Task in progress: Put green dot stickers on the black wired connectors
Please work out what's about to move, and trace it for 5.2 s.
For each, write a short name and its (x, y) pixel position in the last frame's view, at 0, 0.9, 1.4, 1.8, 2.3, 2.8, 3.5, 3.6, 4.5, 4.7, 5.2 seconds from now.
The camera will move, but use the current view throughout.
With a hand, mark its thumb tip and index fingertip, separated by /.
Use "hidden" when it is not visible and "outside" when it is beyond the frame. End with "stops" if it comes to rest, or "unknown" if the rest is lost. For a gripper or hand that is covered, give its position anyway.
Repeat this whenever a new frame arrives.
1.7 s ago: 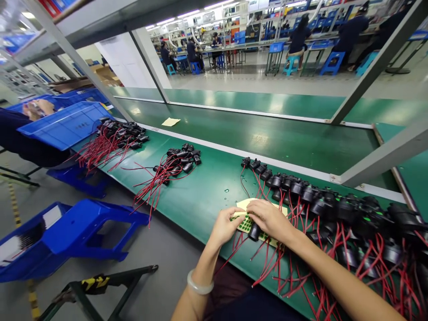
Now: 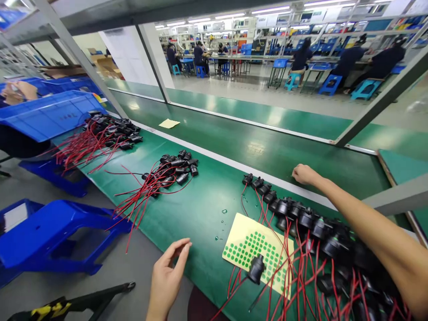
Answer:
left hand: (190, 246)/(191, 242) (196, 246)/(194, 242) (195, 244)/(193, 240) (195, 245)/(192, 241) (229, 207)/(230, 209) (265, 178)/(266, 183) (254, 182)/(255, 183) (253, 181)/(254, 183) stops
right hand: (286, 174)/(287, 171) (287, 177)/(286, 173) (286, 178)/(286, 173) (285, 177)/(286, 172) (282, 171)/(283, 167) (279, 168)/(279, 167) (286, 180)/(286, 175) stops

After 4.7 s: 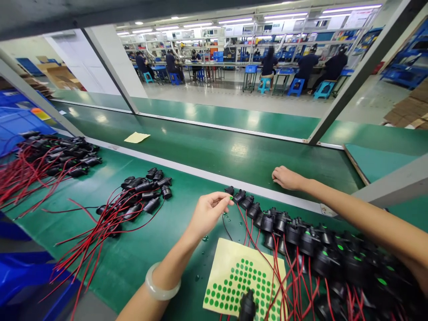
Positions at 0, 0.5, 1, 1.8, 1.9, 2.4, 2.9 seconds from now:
green dot sticker: (231, 198) (230, 201) (228, 201) (224, 204) (224, 204) (223, 204) (220, 206)
left hand: (231, 198)/(233, 201) (229, 200)/(231, 203) (229, 200)/(230, 203) (225, 201)/(226, 205) (225, 202)/(226, 206) (222, 204)/(224, 207) (221, 204)/(222, 208)

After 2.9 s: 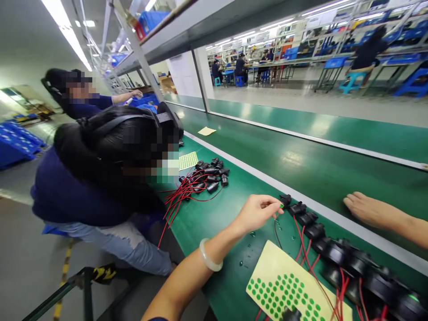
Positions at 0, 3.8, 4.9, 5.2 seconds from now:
empty yellow backing sheet: (207, 131) (208, 129) (254, 175) (238, 191)
green dot sticker: (282, 207) (292, 175) hidden hidden
left hand: (283, 205)/(283, 210) (217, 140)/(215, 136) (250, 187)/(249, 181) (250, 185)/(249, 174)
right hand: (334, 202)/(336, 202) (292, 172)/(298, 182) (258, 168)/(260, 166) (258, 168)/(260, 166)

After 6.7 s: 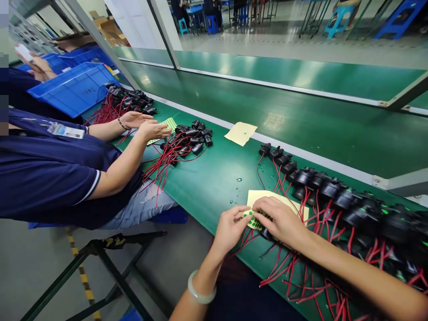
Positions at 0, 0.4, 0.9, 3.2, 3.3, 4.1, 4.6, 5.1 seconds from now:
yellow sheet of green dot stickers: (276, 209) (275, 209) (274, 208) (273, 226) stops
black wired connector: hidden hidden hidden (226, 172) (228, 196) (243, 250) (242, 253) (239, 271)
left hand: (253, 216)/(254, 210) (252, 215)/(254, 212) (250, 215)/(250, 207) (231, 178)/(225, 163) (235, 206)/(229, 184) (245, 276)/(252, 227) (241, 281)/(251, 228) (235, 298)/(252, 243)

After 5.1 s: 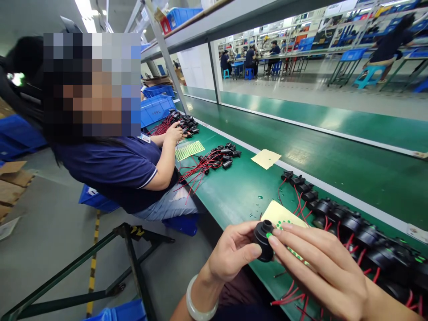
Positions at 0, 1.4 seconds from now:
black wired connector: (264, 240) (288, 257)
green dot sticker: (269, 235) (289, 247)
left hand: (262, 251)/(274, 227) (279, 264)/(302, 253)
right hand: (293, 262)/(269, 248) (302, 296)/(313, 233)

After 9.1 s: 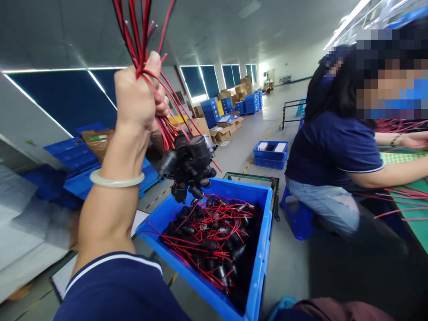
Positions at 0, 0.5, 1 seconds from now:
bunch of black connectors with red wires: (184, 156) (237, 117) outside
left hand: (152, 48)/(147, 88) outside unknown

